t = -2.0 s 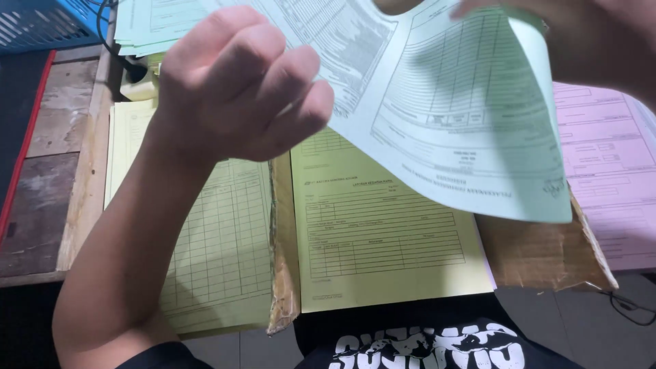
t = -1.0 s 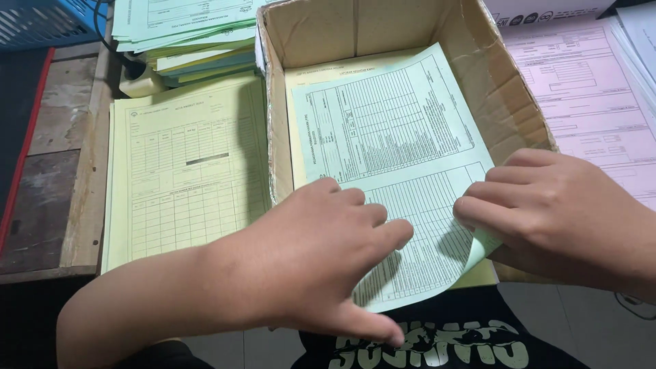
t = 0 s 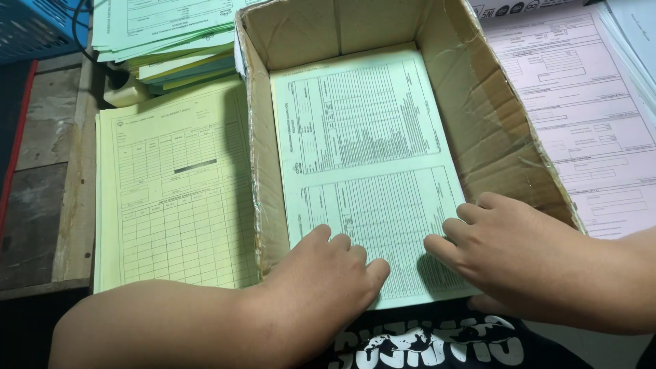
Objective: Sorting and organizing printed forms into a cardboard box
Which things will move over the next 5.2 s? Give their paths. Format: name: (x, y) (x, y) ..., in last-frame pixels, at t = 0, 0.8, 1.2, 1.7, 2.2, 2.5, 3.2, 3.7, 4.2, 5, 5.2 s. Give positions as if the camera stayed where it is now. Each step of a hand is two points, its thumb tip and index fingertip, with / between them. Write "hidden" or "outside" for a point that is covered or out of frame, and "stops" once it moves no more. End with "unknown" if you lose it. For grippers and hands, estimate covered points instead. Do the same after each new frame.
white printed form: (638, 36) (638, 36) (638, 36) (638, 36) (638, 36) (638, 36) outside outside outside (630, 128) (560, 158)
left hand: (343, 294)/(355, 284) (337, 294)/(352, 278) (334, 292)/(348, 283) (361, 314)/(353, 276) (467, 260)/(468, 261) (627, 278)/(642, 223) (623, 165)/(582, 149) (625, 166)/(579, 154) outside (548, 133)/(505, 152) (476, 161)/(434, 172)
right hand: (476, 311)/(456, 255) (438, 273)/(434, 198) (461, 180)/(441, 60) (559, 196)/(535, 103) outside outside outside outside unknown

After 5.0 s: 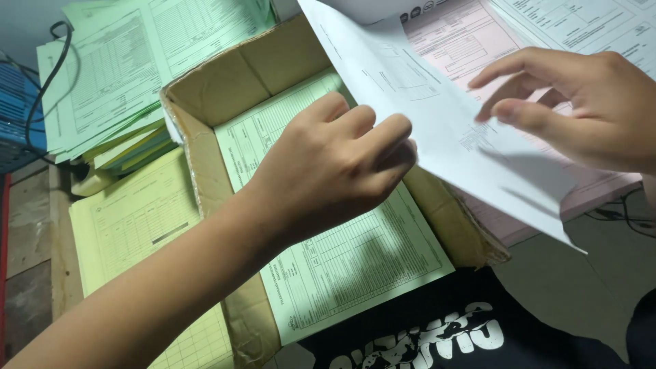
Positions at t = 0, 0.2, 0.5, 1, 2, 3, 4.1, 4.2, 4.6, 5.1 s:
white printed form: (446, 118) (406, 155) (367, 175) (310, 185) (291, 207) (294, 194) (349, 200) stops
pink printed form: (482, 56) (482, 56) (482, 56) (482, 56) (482, 56) (482, 56) (482, 56) (482, 56) (514, 74) (538, 97)
left hand: (405, 132)/(381, 155) (356, 170)/(328, 188) (258, 196)/(267, 212) (356, 348)/(340, 249) (302, 315)/(292, 275) (299, 310)/(285, 284) (495, 150)/(462, 152) (475, 148)/(459, 145) (477, 165)/(482, 136) (505, 103)/(496, 112)
right hand: (504, 111)/(476, 92) (465, 123)/(465, 68) (458, 114)/(446, 98) (367, 159)/(354, 135) (428, 295)/(344, 230) (426, 300)/(353, 236) (495, 244)/(451, 171) (506, 247)/(459, 154) (538, 148)/(534, 132) (554, 160)/(580, 126)

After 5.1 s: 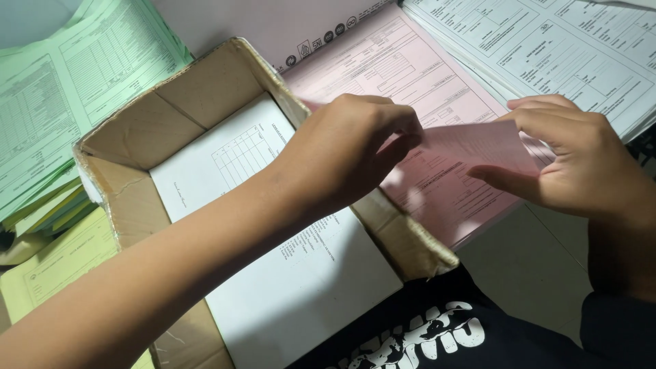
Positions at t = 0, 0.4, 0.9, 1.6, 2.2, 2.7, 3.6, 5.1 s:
pink printed form: (430, 144) (313, 131) (209, 224) (236, 246) (231, 245) outside stops
yellow printed form with tables: (56, 277) (56, 277) (56, 277) (56, 277) (56, 277) (56, 277) outside (152, 270)
left hand: (414, 139)/(410, 146) (257, 239)/(251, 208) outside outside outside outside outside (173, 360)/outside
right hand: (477, 181)/(496, 144) (465, 161)/(427, 147) (326, 275)/(285, 271) (374, 311)/(290, 290) (363, 327)/(287, 288) outside (155, 314)/(145, 299) (311, 292)/(284, 280)

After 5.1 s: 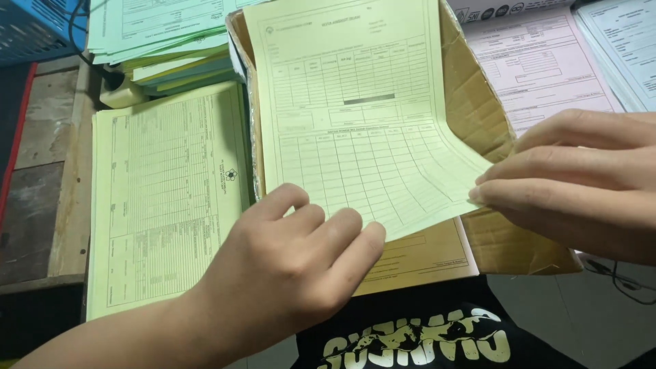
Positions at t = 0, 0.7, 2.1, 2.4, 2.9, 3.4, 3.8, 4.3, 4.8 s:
yellow printed form with tables: (359, 128) (341, 159) (311, 177) (304, 175) stops
left hand: (352, 215)/(349, 237) (320, 272)/(316, 266) (261, 186)/(248, 140) (270, 136)/(253, 112) (162, 112)/(165, 113) (183, 122)/(176, 118) (189, 122)/(183, 123) (187, 123)/(183, 124) (169, 125)/(168, 118)
right hand: (495, 212)/(472, 191) (456, 272)/(431, 234) (375, 47)/(364, 35) (380, 48)/(368, 41) (362, 61)/(364, 41) (356, 64)/(367, 53) (357, 65)/(364, 61) (348, 66)/(354, 56) (357, 59)/(355, 44)

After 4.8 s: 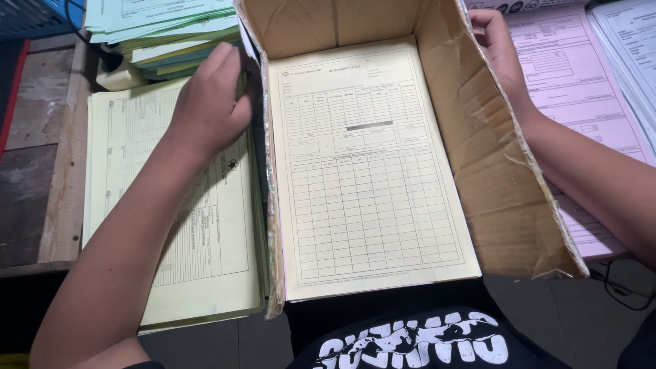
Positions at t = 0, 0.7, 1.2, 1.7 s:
green printed form: (164, 10) outside outside outside
left hand: (241, 89)/(241, 81) (218, 4)/(207, 13) unknown
right hand: (466, 38)/(459, 22) (540, 59)/(482, 33) (475, 47)/(464, 51) (479, 43)/(462, 58)

